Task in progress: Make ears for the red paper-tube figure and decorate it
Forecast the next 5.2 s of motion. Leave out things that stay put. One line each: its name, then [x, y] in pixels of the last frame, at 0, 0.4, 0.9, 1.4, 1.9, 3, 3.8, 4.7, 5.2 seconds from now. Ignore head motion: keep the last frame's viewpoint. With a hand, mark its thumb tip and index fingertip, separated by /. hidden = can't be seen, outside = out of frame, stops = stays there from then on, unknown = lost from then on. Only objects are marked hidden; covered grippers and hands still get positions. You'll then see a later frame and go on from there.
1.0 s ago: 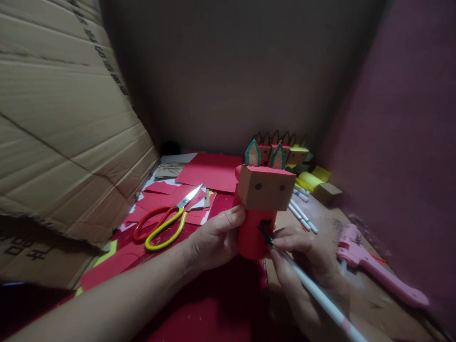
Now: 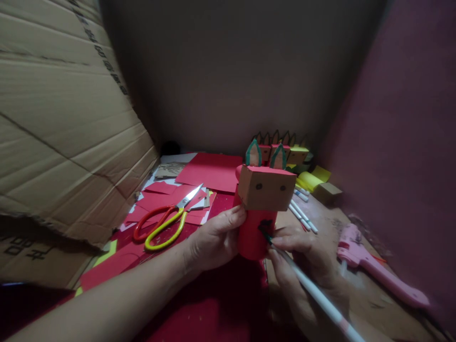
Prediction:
white marker with green tip: [314, 291] [315, 288] [317, 289] [319, 289] [317, 290] [322, 286] [319, 288] stops
right hand: [275, 256]/[276, 249] [277, 251]/[279, 247] [278, 252]/[280, 247] [278, 252]/[282, 248] [279, 253]/[281, 250] [285, 247]/[287, 244] [279, 251]/[282, 246] stops

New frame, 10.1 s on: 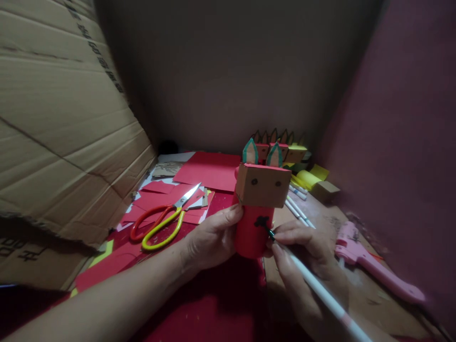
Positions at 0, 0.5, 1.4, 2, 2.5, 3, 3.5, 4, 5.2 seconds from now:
red paper-tube figure with green ears: [257, 202] [258, 202] [257, 203] [252, 199] [244, 195] [242, 195] [238, 191] [239, 190] [243, 193]
white marker with green tip: [318, 286] [318, 286] [315, 287] [317, 279] [308, 269] [300, 249] [284, 230] [277, 226] [282, 230]
left hand: [241, 207]/[265, 210] [243, 206]/[266, 211] [241, 206]/[267, 212] [235, 198]/[262, 208] [231, 197]/[255, 205] [229, 195]/[254, 205] [228, 193]/[246, 200] [231, 190]/[246, 194] [235, 197]/[247, 194]
right hand: [281, 246]/[281, 244] [281, 249]/[280, 246] [277, 246]/[278, 242] [282, 244]/[287, 237] [282, 243]/[281, 239] [279, 233]/[271, 228] [259, 215]/[261, 207] [254, 209]/[254, 205] [252, 207]/[251, 204]

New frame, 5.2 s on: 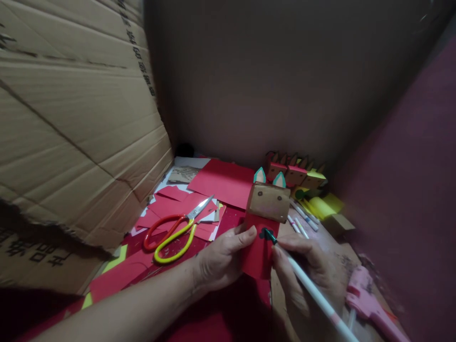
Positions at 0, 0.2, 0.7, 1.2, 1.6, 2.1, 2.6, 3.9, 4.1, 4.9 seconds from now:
white marker with green tip: [311, 288] [311, 289] [312, 291] [309, 291] [309, 291] [309, 293] [309, 293] [320, 298] [322, 297] [315, 300]
right hand: [276, 248]/[278, 247] [278, 251]/[280, 250] [277, 252]/[279, 253] [277, 250]/[278, 250] [276, 252]/[277, 250] [276, 255]/[277, 255] [276, 255]/[277, 254] [283, 257]/[287, 258] [286, 255]/[288, 255] [280, 259]/[282, 261]

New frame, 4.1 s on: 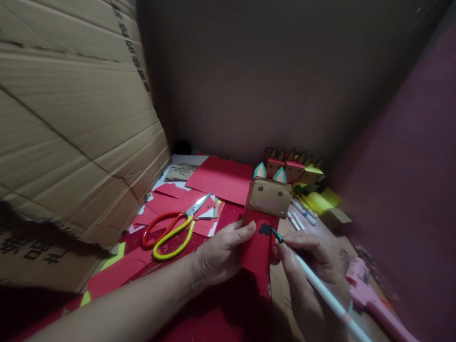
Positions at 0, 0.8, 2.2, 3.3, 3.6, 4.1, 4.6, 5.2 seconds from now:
white marker with green tip: [319, 286] [313, 288] [314, 292] [315, 292] [314, 293] [315, 294] [316, 298] [314, 297]
right hand: [284, 247]/[287, 246] [278, 251]/[281, 253] [279, 254]/[281, 256] [282, 255]/[285, 256] [278, 254]/[280, 252] [282, 255]/[285, 256] [281, 256]/[285, 257] [278, 255]/[280, 257]

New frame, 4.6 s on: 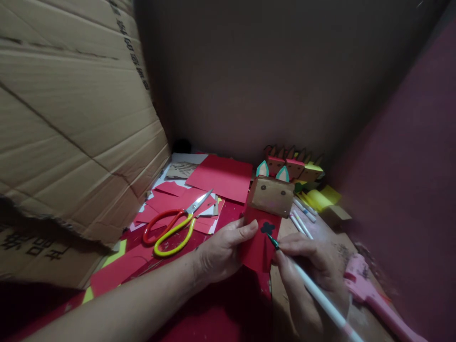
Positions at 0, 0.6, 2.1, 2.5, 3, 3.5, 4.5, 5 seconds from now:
red paper-tube figure with green ears: [266, 219] [266, 220] [267, 220] [267, 220] [267, 220] [267, 219] [265, 214] [261, 208]
white marker with green tip: [316, 291] [313, 290] [314, 290] [313, 290] [313, 293] [324, 300] [322, 295] [295, 285]
left hand: [259, 223]/[271, 224] [259, 224]/[270, 223] [259, 222]/[271, 225] [259, 223]/[271, 226] [260, 223]/[271, 225] [260, 223]/[273, 228] [257, 219]/[269, 223] [258, 215]/[267, 215]
right hand: [281, 251]/[285, 252] [278, 250]/[280, 252] [279, 251]/[282, 254] [278, 252]/[281, 254] [277, 255]/[280, 260] [284, 263]/[290, 275] [289, 253]/[290, 247] [267, 255]/[279, 238]

